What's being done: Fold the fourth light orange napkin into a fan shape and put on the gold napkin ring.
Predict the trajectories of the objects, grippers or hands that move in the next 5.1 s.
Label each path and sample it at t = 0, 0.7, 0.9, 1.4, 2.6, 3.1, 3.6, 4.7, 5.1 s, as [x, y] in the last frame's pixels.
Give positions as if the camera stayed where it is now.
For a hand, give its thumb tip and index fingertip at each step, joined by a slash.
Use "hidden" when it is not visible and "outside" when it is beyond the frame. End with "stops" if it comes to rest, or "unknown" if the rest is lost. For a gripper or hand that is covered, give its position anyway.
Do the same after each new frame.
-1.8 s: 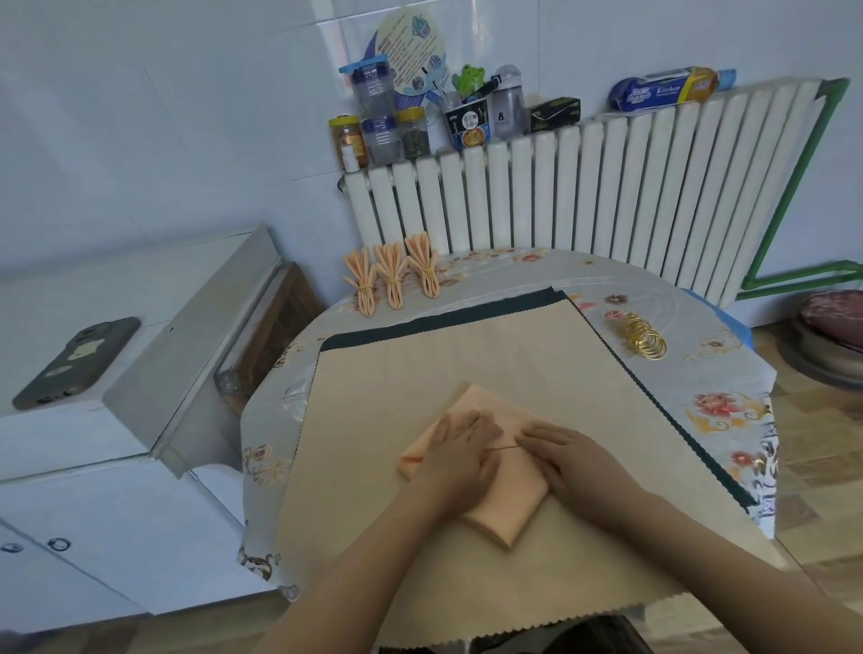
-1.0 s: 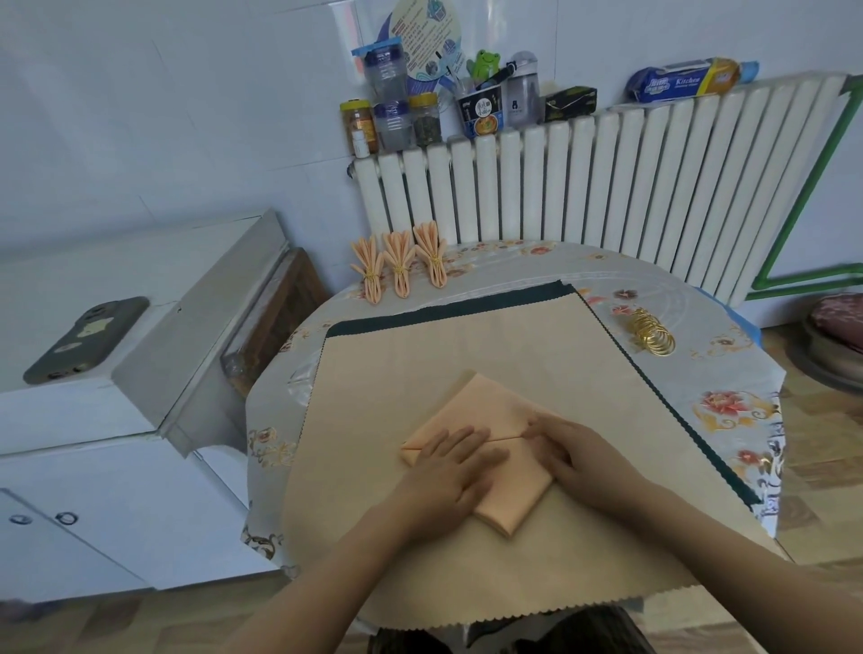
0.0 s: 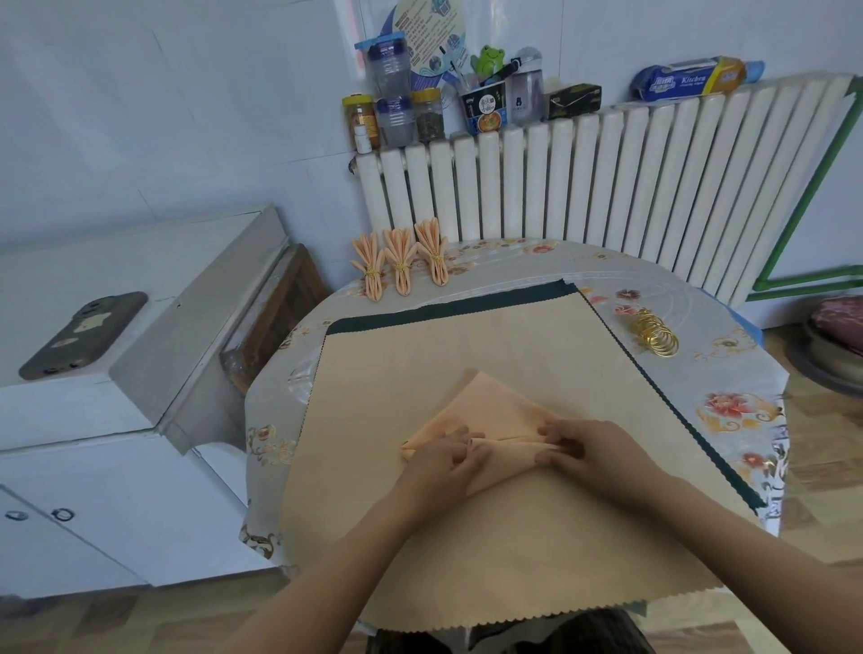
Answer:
light orange napkin: [491, 434] [491, 430] [491, 430] [492, 433] [511, 448] [505, 442] [506, 444] [488, 456] [494, 455]
left hand: [486, 447]/[477, 482] [473, 445]/[486, 434] [474, 445]/[487, 435] [471, 447]/[482, 438] [501, 414]/[518, 395] [499, 443]/[515, 412] [504, 441]/[511, 413] [507, 443]/[490, 427] [503, 431]/[492, 420]
right hand: [537, 457]/[549, 454] [556, 439]/[544, 439] [569, 436]/[559, 437] [528, 439]/[527, 437] [529, 440]/[529, 434] [535, 452]/[542, 445] [542, 446]/[545, 441] [536, 429]/[538, 420] [543, 425]/[541, 420]

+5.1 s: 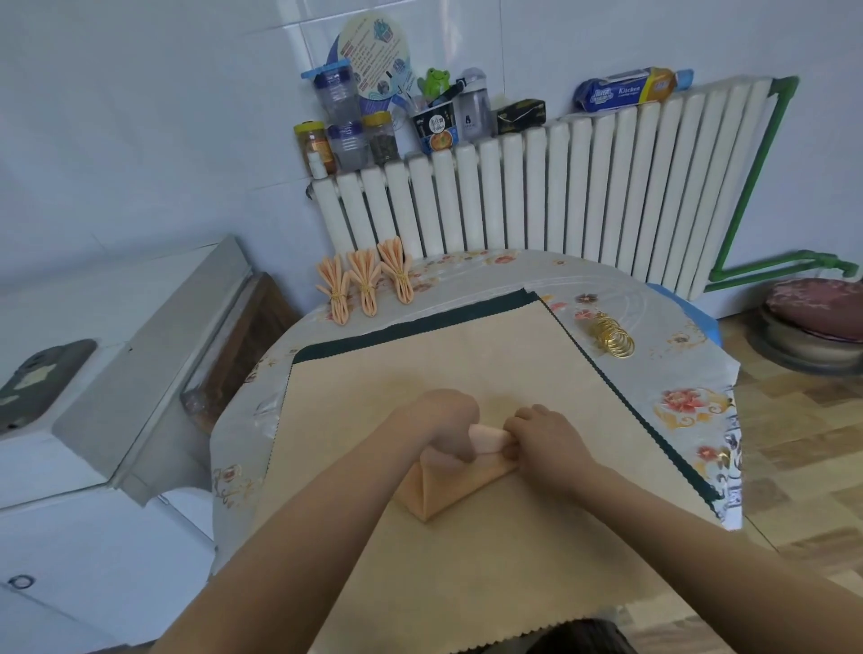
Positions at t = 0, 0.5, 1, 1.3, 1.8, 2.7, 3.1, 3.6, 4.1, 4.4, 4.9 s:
light orange napkin: [461, 472] [480, 466] [437, 469] [433, 471] [458, 469] [459, 440] [500, 382] [517, 358] [508, 364] [488, 390] [479, 435]
gold leaf napkin ring: hidden hidden hidden hidden hidden hidden hidden [616, 341] [620, 348] [584, 387] [514, 432]
left hand: [469, 447]/[456, 438] [453, 452]/[450, 448] [425, 483]/[398, 469] [425, 486]/[394, 467] [450, 489]/[448, 457] [452, 437]/[442, 442] [498, 368]/[494, 367] [510, 347]/[504, 350] [502, 355]/[499, 358] [481, 378]/[481, 377] [485, 417]/[488, 409]
right hand: [508, 437]/[507, 432] [500, 467]/[499, 460] [495, 450]/[495, 454] [490, 453]/[486, 448] [491, 492]/[486, 469] [493, 444]/[502, 449] [562, 371]/[561, 366] [606, 345]/[633, 336] [606, 353]/[624, 341] [573, 403]/[574, 381] [508, 450]/[511, 412]

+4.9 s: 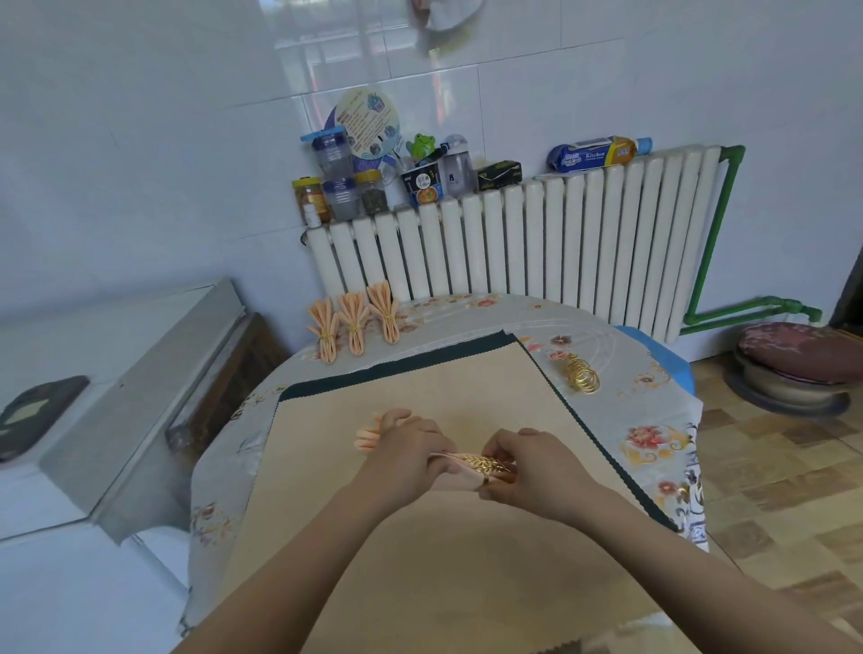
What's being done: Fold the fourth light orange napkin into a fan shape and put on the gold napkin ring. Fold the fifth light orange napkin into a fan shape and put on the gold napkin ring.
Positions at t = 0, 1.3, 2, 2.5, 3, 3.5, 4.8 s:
light orange napkin: [450, 471] [447, 513] [436, 342] [427, 309] [419, 306] stops
gold leaf napkin ring: [483, 467] [448, 513] [437, 345] [429, 311] [420, 307] stops
left hand: [456, 453]/[461, 445] [428, 489]/[434, 494] [421, 340]/[425, 341] unknown
right hand: [477, 484]/[481, 448] [449, 490]/[450, 499] [447, 337]/[445, 341] [435, 302]/[435, 307] [428, 296]/[427, 304] [434, 305]/[430, 307] outside/[447, 587]

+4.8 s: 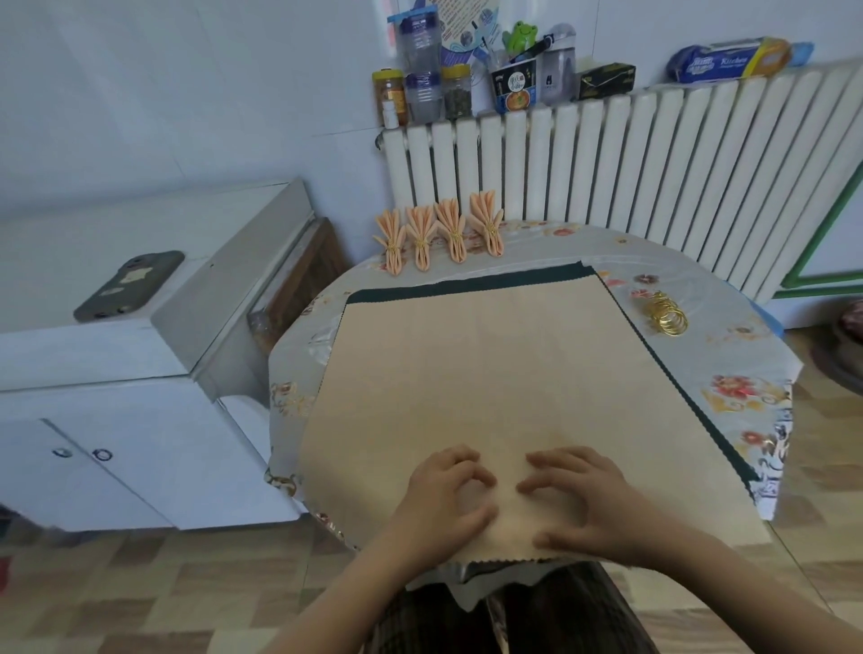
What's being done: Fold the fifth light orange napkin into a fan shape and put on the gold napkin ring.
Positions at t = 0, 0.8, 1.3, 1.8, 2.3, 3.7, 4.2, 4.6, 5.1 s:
light orange napkin: [496, 398] [496, 385] [497, 392] [494, 392] [484, 380] [486, 372] [492, 362] stops
left hand: [502, 505]/[497, 484] [479, 463]/[471, 474] [446, 367]/[443, 375] [435, 366]/[432, 363] [400, 323]/[399, 326] [438, 316]/[437, 319] [471, 362]/[458, 340] [473, 370]/[467, 353] [482, 376]/[472, 348]
right hand: [532, 546]/[508, 486] [538, 456]/[552, 462] [547, 343]/[551, 346] [516, 361]/[528, 362] [512, 312]/[513, 320] [520, 310]/[520, 316] [516, 339]/[515, 325] [572, 422]/[568, 416] [576, 402]/[577, 408]

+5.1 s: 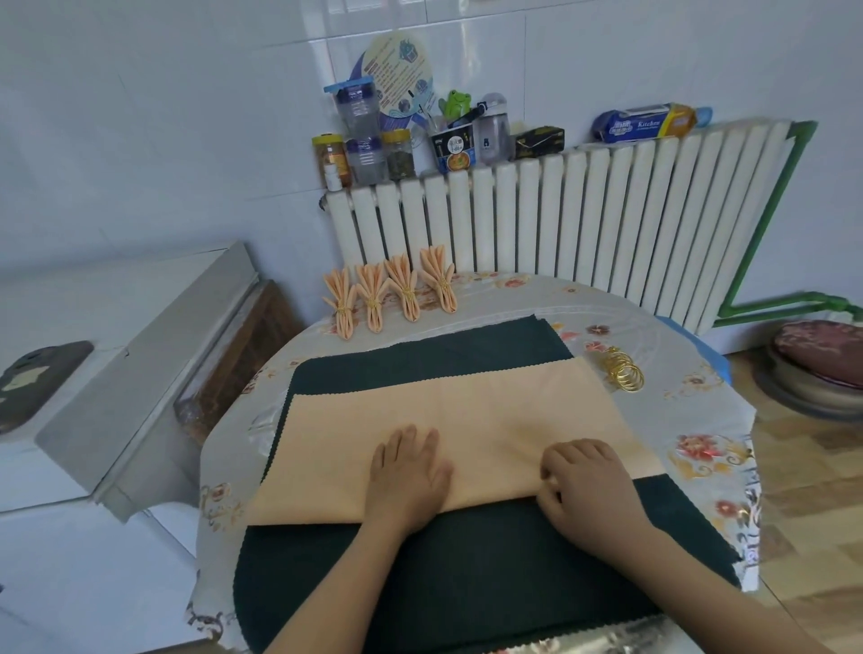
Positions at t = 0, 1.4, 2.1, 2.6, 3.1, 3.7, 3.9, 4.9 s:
light orange napkin: [452, 434] [459, 435] [453, 437] [478, 432] [474, 431] [474, 435] [474, 435] [472, 451]
left hand: [444, 457]/[431, 423] [332, 445]/[335, 435] [334, 395]/[326, 390] [420, 470]/[416, 451] [376, 478]/[375, 447] [378, 476]/[373, 441] [390, 472]/[379, 436] [424, 411]/[420, 385]
right hand: [545, 486]/[547, 490] [430, 454]/[435, 422] [433, 457]/[437, 431] [433, 441]/[419, 447] [428, 460]/[424, 461] [430, 490]/[425, 472] [435, 498]/[438, 493] [516, 377]/[508, 360]

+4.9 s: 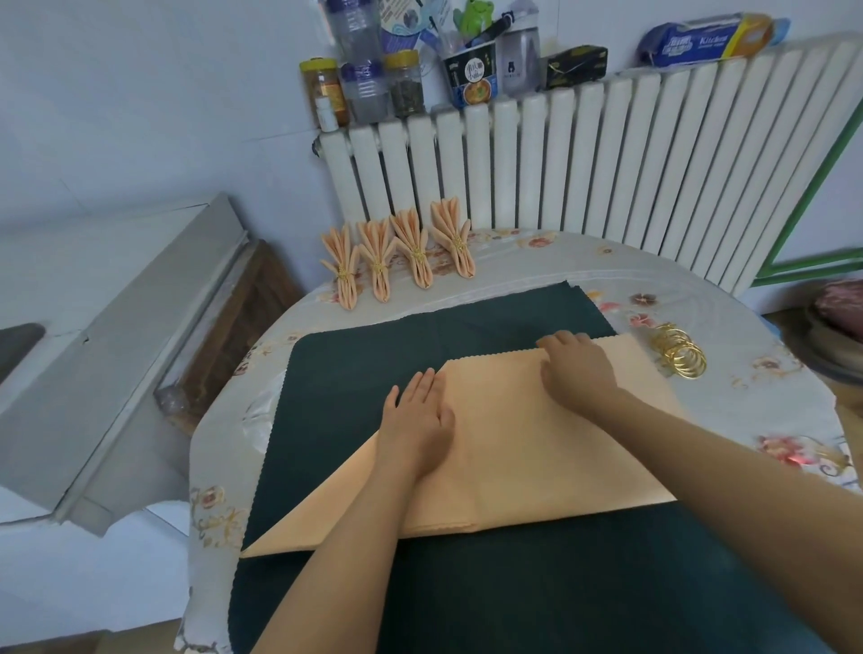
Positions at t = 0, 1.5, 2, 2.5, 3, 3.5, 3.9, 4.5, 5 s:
light orange napkin: [499, 442] [487, 450] [487, 451] [488, 452] [481, 467] [481, 467] [493, 465] [519, 454] [521, 445]
left hand: [443, 397]/[437, 365] [481, 423]/[454, 399] [497, 439]/[457, 396] [489, 436]/[455, 394] [409, 533]/[406, 532] [406, 527]/[394, 510] [377, 501]/[401, 495] [460, 431]/[453, 383] [440, 401]/[442, 375]
right hand: [550, 357]/[539, 336] [499, 474]/[490, 454] [491, 508]/[489, 512] [477, 536]/[471, 532] [471, 541]/[486, 540] [465, 504]/[467, 497] [469, 511]/[468, 501] [477, 504]/[490, 513] [481, 507]/[496, 516]

